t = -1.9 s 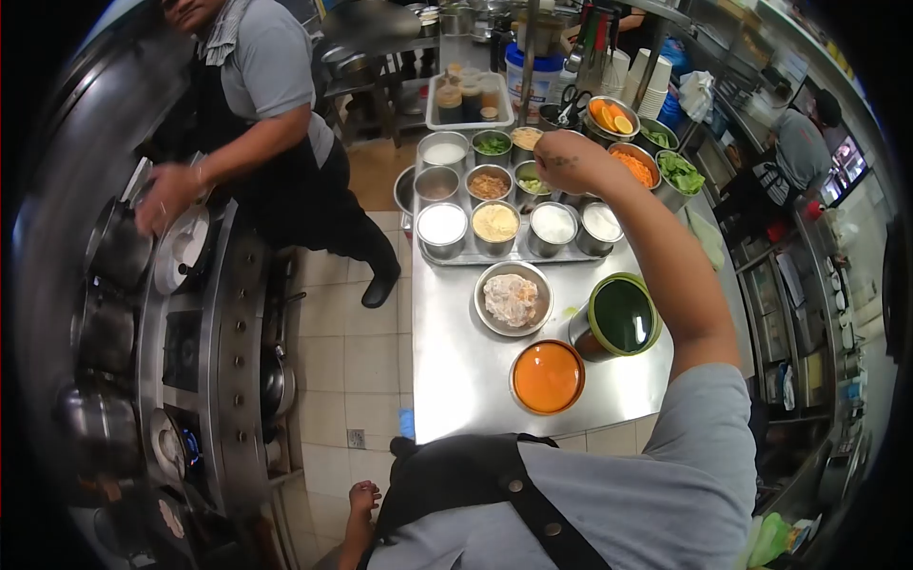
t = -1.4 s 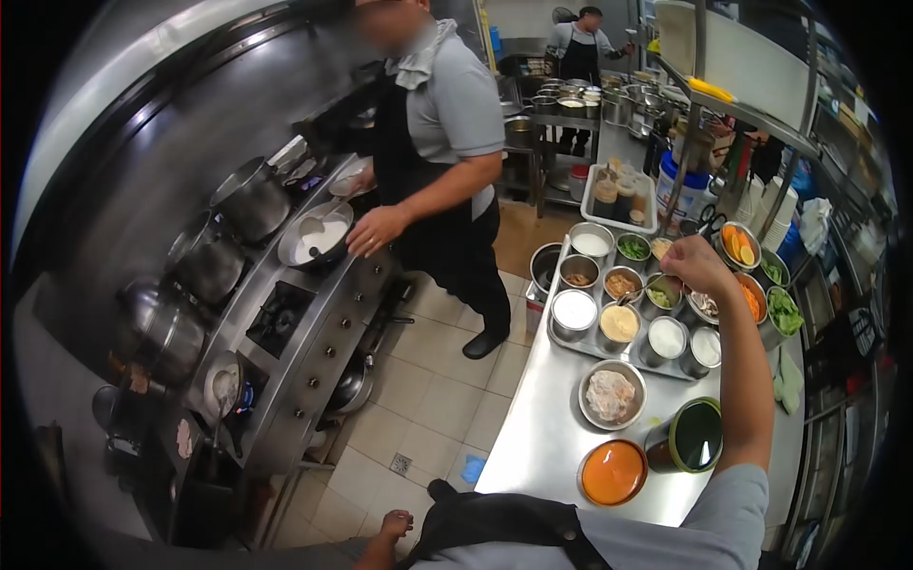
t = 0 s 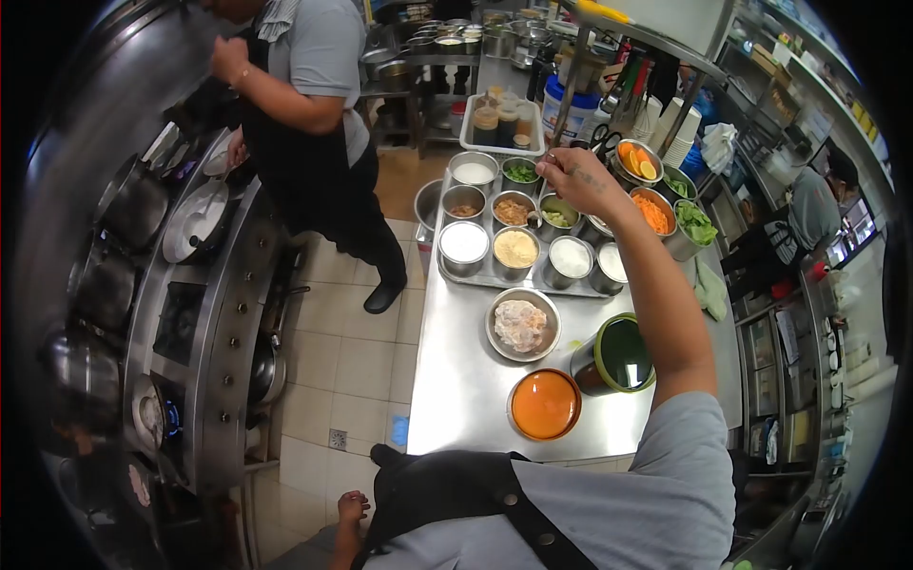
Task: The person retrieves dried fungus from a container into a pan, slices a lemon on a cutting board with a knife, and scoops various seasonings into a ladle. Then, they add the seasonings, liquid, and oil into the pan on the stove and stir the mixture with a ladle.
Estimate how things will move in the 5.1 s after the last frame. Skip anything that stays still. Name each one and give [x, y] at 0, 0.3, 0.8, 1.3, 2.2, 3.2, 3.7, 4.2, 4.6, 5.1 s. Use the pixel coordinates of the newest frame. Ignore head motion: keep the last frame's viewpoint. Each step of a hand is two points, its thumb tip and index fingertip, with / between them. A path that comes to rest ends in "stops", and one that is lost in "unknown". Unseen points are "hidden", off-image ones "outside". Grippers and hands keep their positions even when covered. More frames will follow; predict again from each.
small metal seasoning spoon: [539, 199] [539, 206] [525, 223] [525, 233] hidden hidden [530, 233] stops
left hand: [363, 492]/[359, 488] [363, 490]/[360, 486] [366, 492]/[363, 487] [372, 497]/[372, 496] [248, 525]/[254, 522] [215, 448]/[216, 454] [253, 401]/[255, 406] [329, 324]/[328, 330] [436, 170]/[434, 174] [456, 163]/[456, 168]
right hand: [539, 163]/[549, 170] [545, 165]/[553, 173] [530, 188]/[538, 193] [529, 200]/[535, 210] [296, 441]/[300, 431] [269, 445]/[279, 433] [345, 405]/[347, 390] [410, 415]/[415, 404] [425, 405]/[438, 396] [430, 395]/[444, 387]

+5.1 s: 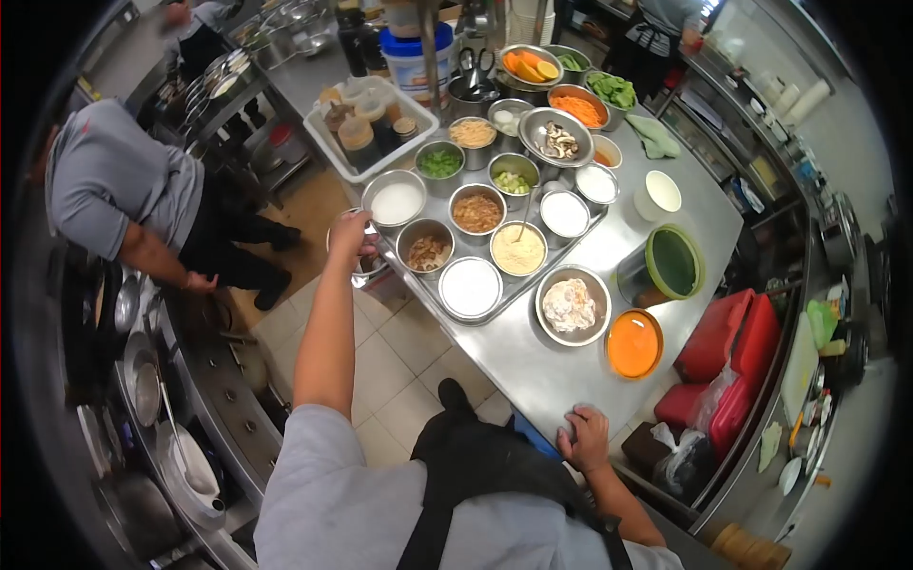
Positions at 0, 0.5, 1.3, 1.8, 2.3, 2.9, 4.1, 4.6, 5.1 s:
steel cup of white liquid: [395, 201] [393, 200] [333, 433] [326, 503] [293, 485] [270, 463] outside outside outside
squeeze bottle of amber oil: hidden hidden hidden hidden hidden [403, 102] [221, 514] outside outside
left hand: [370, 208]/[370, 212] [370, 204]/[371, 210] [314, 446]/[319, 448] [322, 517]/[326, 524] [288, 500]/[292, 508] [274, 486]/[280, 495] outside outside outside
right hand: [564, 428]/[571, 414] [564, 429]/[571, 415] [563, 445]/[566, 434] [553, 442]/[554, 438] [332, 231]/[322, 212] [408, 109]/[400, 84] [243, 522]/[213, 512] outside outside

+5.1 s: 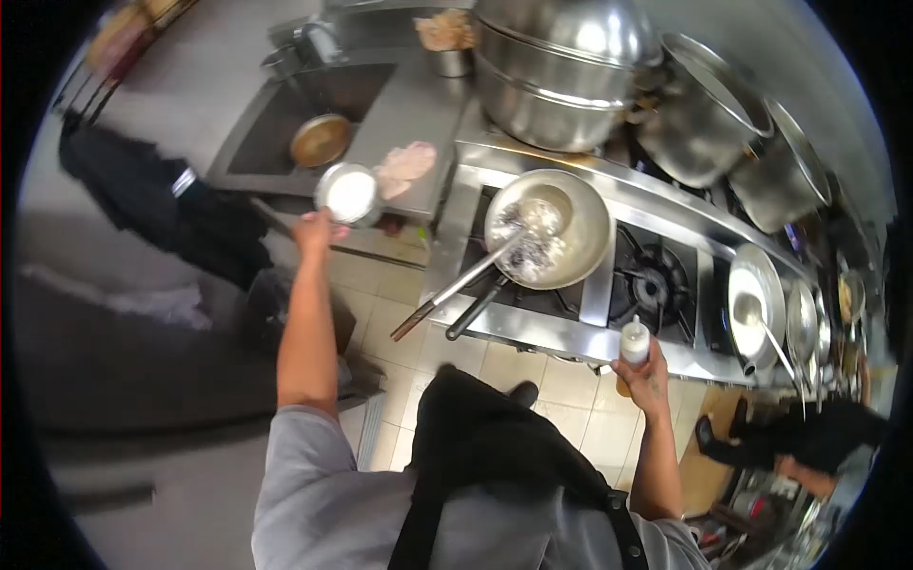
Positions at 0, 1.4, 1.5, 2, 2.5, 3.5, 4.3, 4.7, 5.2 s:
steel cup of white liquid: [349, 195] [346, 164] stops
squeeze bottle of amber oil: [632, 355] [570, 348] [572, 354] [580, 357] [607, 321] [616, 301] [582, 320] [569, 328] [693, 554]
steel frying pan with black handle: [546, 229] [547, 230] [547, 230] [532, 243] stops
left hand: [328, 207]/[330, 214] [458, 322]/[460, 337] [463, 316]/[463, 337] [442, 316]/[428, 340] [424, 297]/[412, 316] [420, 288]/[417, 271] [406, 265]/[407, 257] [354, 245]/[383, 256] [504, 344]/[500, 352]
right hand: [614, 361]/[633, 331] [550, 357]/[577, 333] [551, 364]/[578, 338] [560, 369]/[584, 341] [596, 338]/[619, 305] [609, 290]/[611, 286] [578, 313]/[584, 305] [550, 339]/[580, 331] [696, 551]/[704, 560]

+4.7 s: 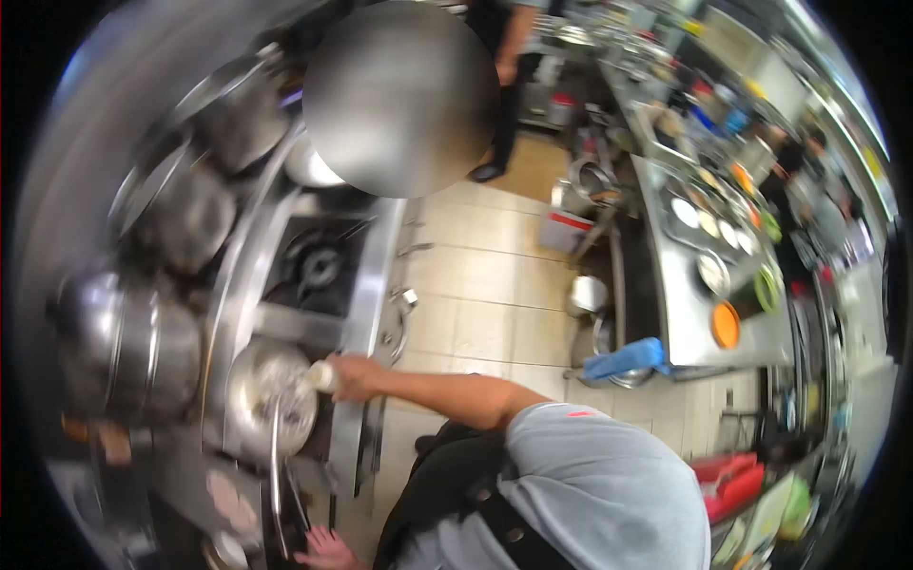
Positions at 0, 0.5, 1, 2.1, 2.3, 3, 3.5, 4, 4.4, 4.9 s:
squeeze bottle of amber oil: [328, 378] [567, 193] [707, 136] hidden hidden hidden hidden hidden hidden hidden
long steel ladle with wooden grip: [275, 456] [275, 456] [275, 456] [275, 456] [275, 456] [289, 458] [323, 381] [325, 355] [325, 391] [324, 358]
left hand: [297, 549]/[306, 524] [361, 425]/[374, 425] [430, 358]/[438, 367] [411, 374]/[408, 380] [333, 430]/[323, 431] [316, 524]/[307, 526] [295, 501]/[278, 508] [305, 504]/[295, 507] [295, 508]/[290, 506] [289, 510]/[282, 507]
right hand: [338, 395]/[332, 365] [563, 192]/[577, 174] [708, 127]/[717, 136] [693, 79]/[697, 81] [602, 81]/[603, 78] [321, 460]/[330, 458] [349, 405]/[357, 402] [354, 379]/[355, 369] [339, 402]/[338, 409] [356, 388]/[356, 381]

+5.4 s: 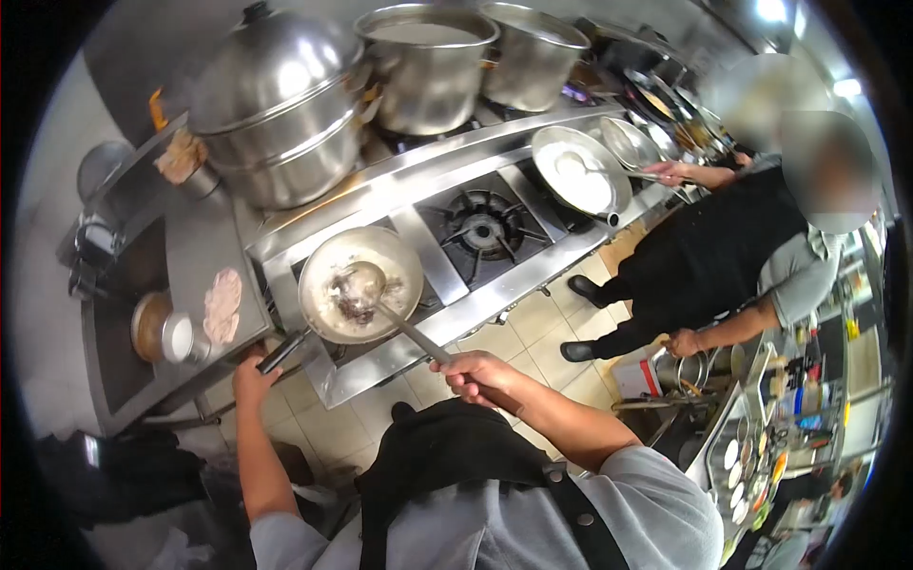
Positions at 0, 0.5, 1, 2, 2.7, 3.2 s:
long steel ladle with wooden grip: [409, 331] [423, 310] [420, 338] [422, 313] [426, 324] [417, 325]
left hand: [277, 368]/[265, 362] [255, 366]/[253, 363] [250, 365]/[248, 362] [254, 376]/[259, 376] [247, 368]/[248, 369] [278, 368]/[260, 349]
right hand: [446, 365]/[435, 365] [468, 369]/[474, 362] [455, 370]/[452, 377] [473, 360]/[460, 339] [457, 372]/[459, 363] [448, 376]/[440, 371]

